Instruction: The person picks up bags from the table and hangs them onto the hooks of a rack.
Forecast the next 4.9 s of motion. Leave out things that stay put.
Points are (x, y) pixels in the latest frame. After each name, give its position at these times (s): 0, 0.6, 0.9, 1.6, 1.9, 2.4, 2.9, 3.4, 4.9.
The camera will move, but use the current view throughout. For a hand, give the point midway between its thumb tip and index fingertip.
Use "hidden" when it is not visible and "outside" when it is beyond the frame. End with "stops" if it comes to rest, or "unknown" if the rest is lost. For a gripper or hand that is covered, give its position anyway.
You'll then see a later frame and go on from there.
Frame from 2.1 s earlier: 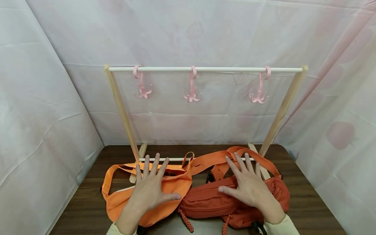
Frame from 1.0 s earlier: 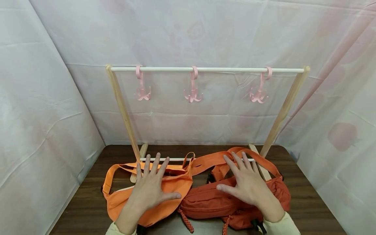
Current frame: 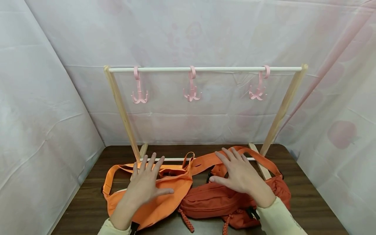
left hand: (168, 174) (161, 170) (156, 169) (140, 170) (136, 170) (134, 168) (131, 169) (130, 167) (131, 147)
right hand: (212, 165) (206, 164) (203, 164) (201, 163) (199, 163) (191, 162) (187, 163) (183, 163) (166, 159)

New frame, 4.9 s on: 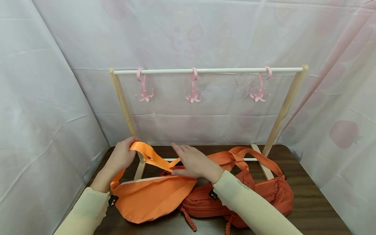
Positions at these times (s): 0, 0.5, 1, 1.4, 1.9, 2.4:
bright orange waist bag with white zipper: (154, 196) (155, 193) (156, 191) stops
left hand: (135, 147) (141, 140) (141, 136) (137, 132) (126, 128) (125, 130)
right hand: (169, 159) (155, 154) (153, 150) (159, 156) (167, 144) (172, 131)

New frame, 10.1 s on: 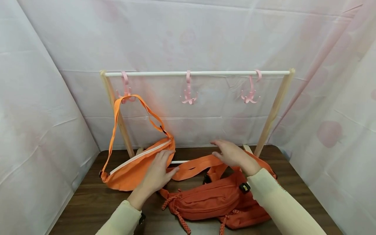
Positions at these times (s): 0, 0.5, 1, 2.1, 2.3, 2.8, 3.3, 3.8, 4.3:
left hand: (176, 161) (181, 167) (182, 172) (180, 174) (180, 173) (183, 167) (178, 155) (175, 150) (173, 152)
right hand: (210, 148) (210, 150) (209, 153) (206, 156) (206, 157) (206, 166) (199, 169) (193, 162) (199, 153)

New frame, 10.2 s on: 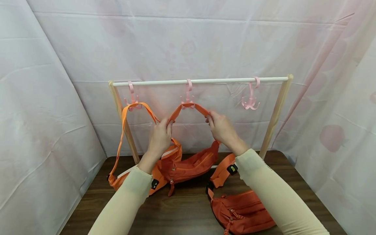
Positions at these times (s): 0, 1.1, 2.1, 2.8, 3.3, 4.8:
left hand: (172, 122) (173, 140) (169, 146) (175, 150) (188, 158) (217, 173)
right hand: (206, 118) (203, 130) (218, 136) (227, 141) (234, 142) (242, 152)

